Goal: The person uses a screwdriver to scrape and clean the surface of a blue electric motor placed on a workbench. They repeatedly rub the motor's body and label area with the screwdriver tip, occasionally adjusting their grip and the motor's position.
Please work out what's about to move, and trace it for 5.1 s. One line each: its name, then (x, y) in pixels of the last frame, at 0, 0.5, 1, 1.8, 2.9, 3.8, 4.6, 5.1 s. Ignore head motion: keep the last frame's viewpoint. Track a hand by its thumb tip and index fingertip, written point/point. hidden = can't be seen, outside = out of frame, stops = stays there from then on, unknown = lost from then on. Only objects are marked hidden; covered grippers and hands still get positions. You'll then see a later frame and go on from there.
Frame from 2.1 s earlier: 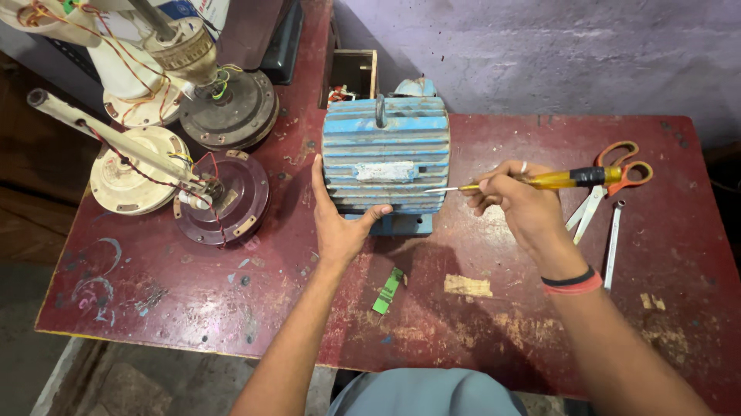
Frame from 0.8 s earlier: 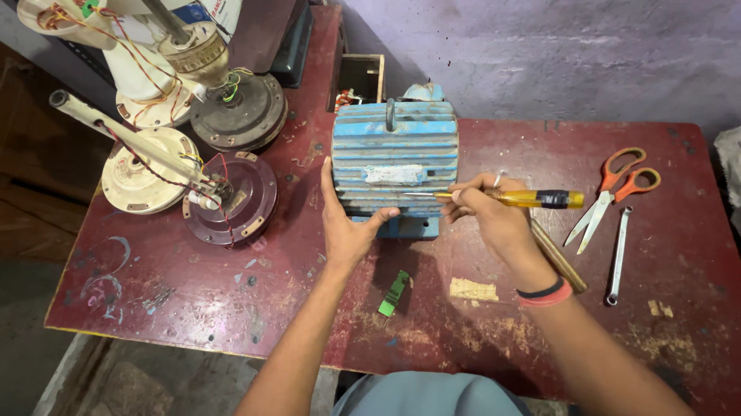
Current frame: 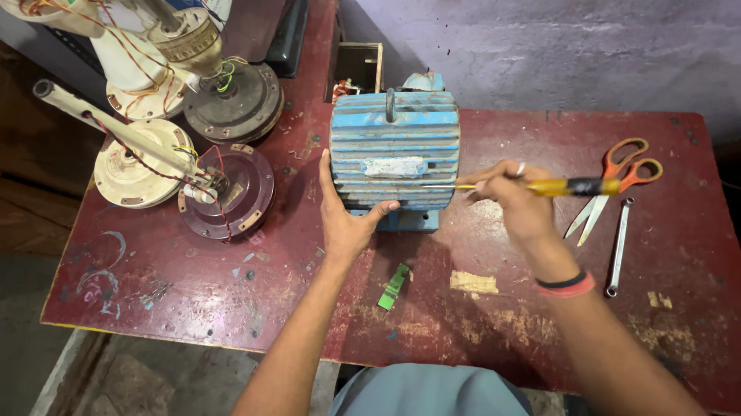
yellow-handled screwdriver: (523, 186) (561, 178) (552, 191) (517, 194) (524, 185) (521, 190) (504, 189) (511, 187)
left hand: (399, 202)/(324, 150) (399, 203)/(324, 150) (400, 203)/(325, 150) (456, 217)/(473, 181) (518, 195)/(521, 175) (498, 207)/(492, 180) (336, 105)/(361, 108) (336, 108)/(362, 109)
right hand: (495, 184)/(489, 189) (508, 180)/(503, 185) (519, 185)/(516, 188) (485, 189)/(477, 190) (543, 176)/(553, 185) (539, 195)/(534, 182) (533, 209)/(523, 184) (537, 206)/(507, 189)

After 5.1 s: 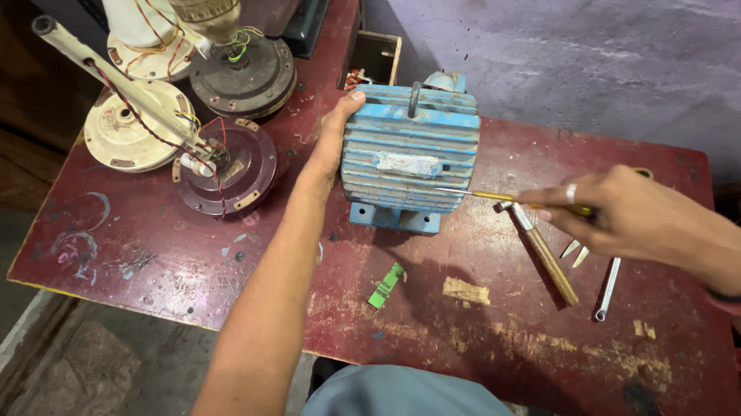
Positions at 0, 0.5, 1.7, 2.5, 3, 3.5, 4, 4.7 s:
yellow-handled screwdriver: (521, 200) (525, 197) (480, 204) (520, 203) (501, 199) (491, 194) (526, 203) (493, 200)
right hand: (545, 222)/(516, 201) (575, 217)/(541, 210) (490, 214)/(447, 185) (518, 214)/(483, 197) (514, 213)/(470, 195) (504, 207)/(460, 192) (536, 213)/(524, 209) (507, 214)/(505, 215)

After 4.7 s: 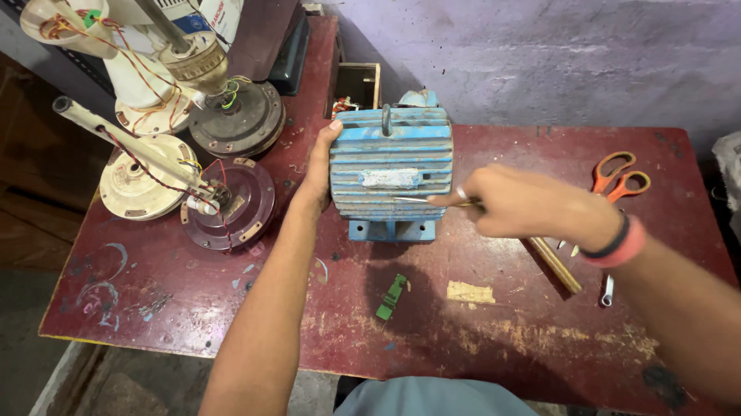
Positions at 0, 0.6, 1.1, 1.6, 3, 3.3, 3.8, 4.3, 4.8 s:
yellow-handled screwdriver: (472, 203) (500, 201) (478, 211) (522, 218) (473, 255) (467, 254) (488, 255) (454, 269) (446, 255)
left hand: (333, 125)/(358, 128) (329, 123)/(357, 126) (331, 124)/(358, 126) (336, 155)/(304, 126) (365, 221)/(334, 176) (362, 225)/(335, 178) stops
right hand: (486, 214)/(486, 215) (500, 213)/(493, 213) (479, 217)/(446, 205) (514, 212)/(504, 184) (416, 228)/(427, 224) (417, 218)/(425, 217) (435, 213)/(438, 218) (409, 230)/(422, 232) (398, 219)/(407, 218)

